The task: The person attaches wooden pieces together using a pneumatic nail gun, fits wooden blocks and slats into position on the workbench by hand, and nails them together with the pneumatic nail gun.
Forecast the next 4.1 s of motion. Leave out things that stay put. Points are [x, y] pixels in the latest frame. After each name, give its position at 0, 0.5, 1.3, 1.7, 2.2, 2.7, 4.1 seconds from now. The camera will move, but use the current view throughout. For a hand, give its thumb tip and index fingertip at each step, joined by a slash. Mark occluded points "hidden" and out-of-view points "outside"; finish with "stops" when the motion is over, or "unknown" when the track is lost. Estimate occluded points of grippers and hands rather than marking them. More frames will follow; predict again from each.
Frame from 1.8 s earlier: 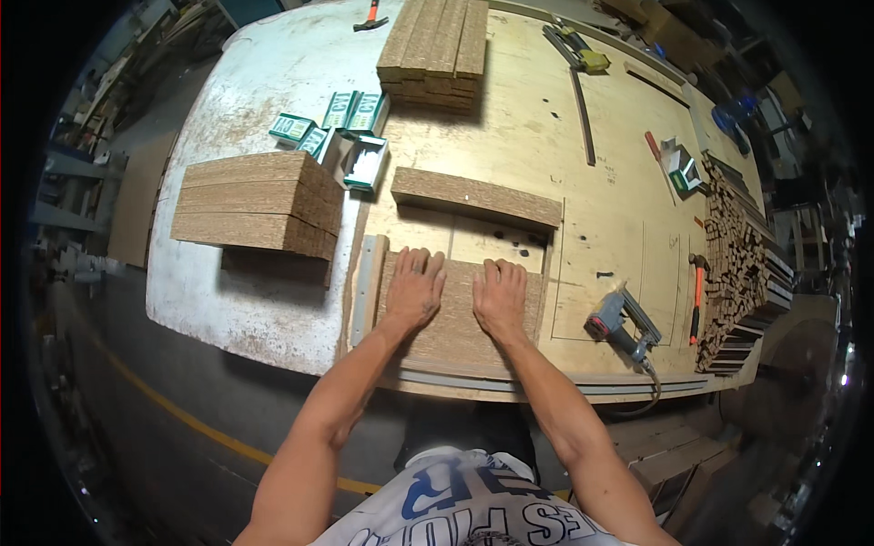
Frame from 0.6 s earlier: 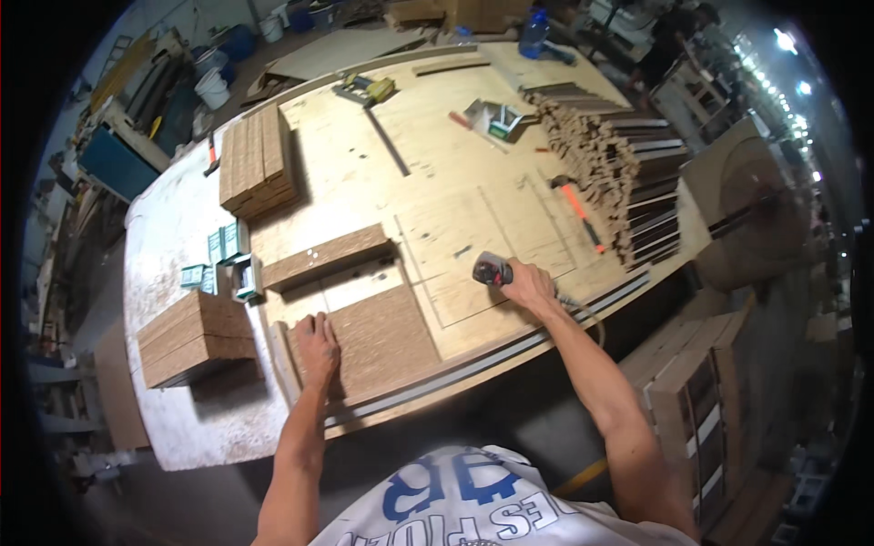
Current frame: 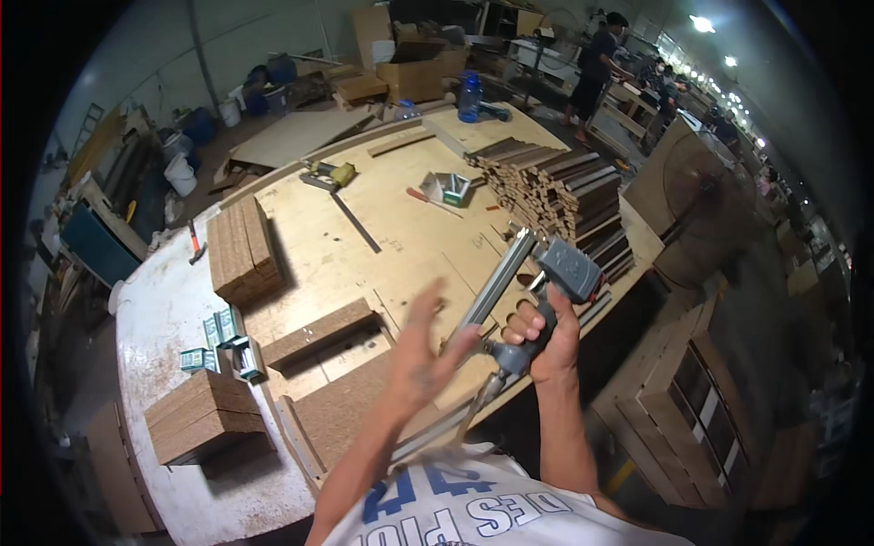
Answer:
grey pneumatic nail gun: [537, 291] [535, 328] [557, 368] [520, 348] [488, 348] [457, 347] [457, 347]
left hand: [474, 332]/[442, 286] [479, 375]/[449, 355] [277, 433]/[362, 367] [328, 329]/[385, 292] [330, 400]/[322, 390] [374, 385]/[357, 371] [336, 394]/[330, 390]
right hand: [556, 283]/[549, 324] [553, 331]/[520, 343] [598, 353]/[575, 376] [563, 343]/[511, 339] [489, 361]/[502, 357] [430, 374]/[430, 362] [413, 389]/[429, 377]

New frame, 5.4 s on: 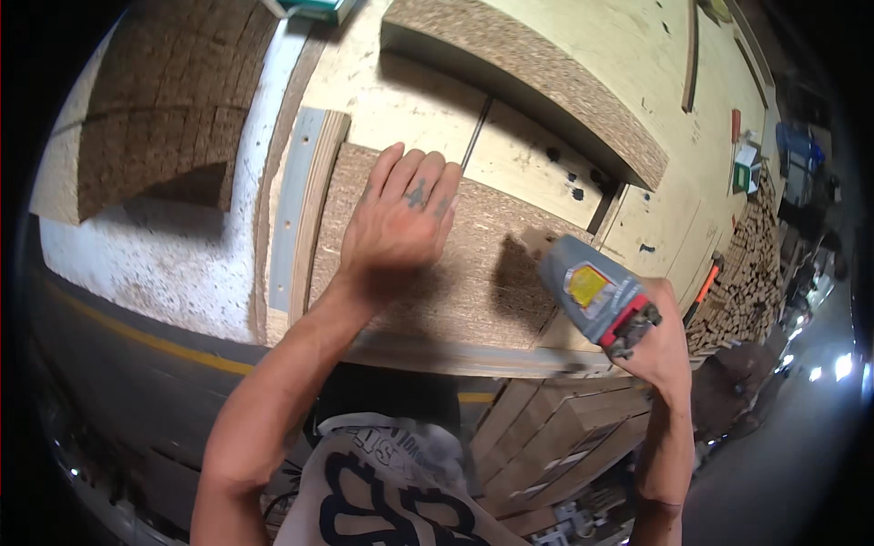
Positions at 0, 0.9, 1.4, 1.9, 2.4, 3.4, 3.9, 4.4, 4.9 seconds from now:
grey pneumatic nail gun: [597, 292] [581, 254] [577, 258] [581, 259] [583, 256] [573, 258] [585, 238] [576, 270] [584, 301]
right hand: [593, 321]/[601, 282] [562, 317]/[577, 264] [569, 318]/[572, 267] [581, 312]/[582, 273] [574, 317]/[579, 266] [562, 307]/[564, 256] [574, 299]/[570, 243] [578, 317]/[582, 278] [574, 356]/[578, 296]

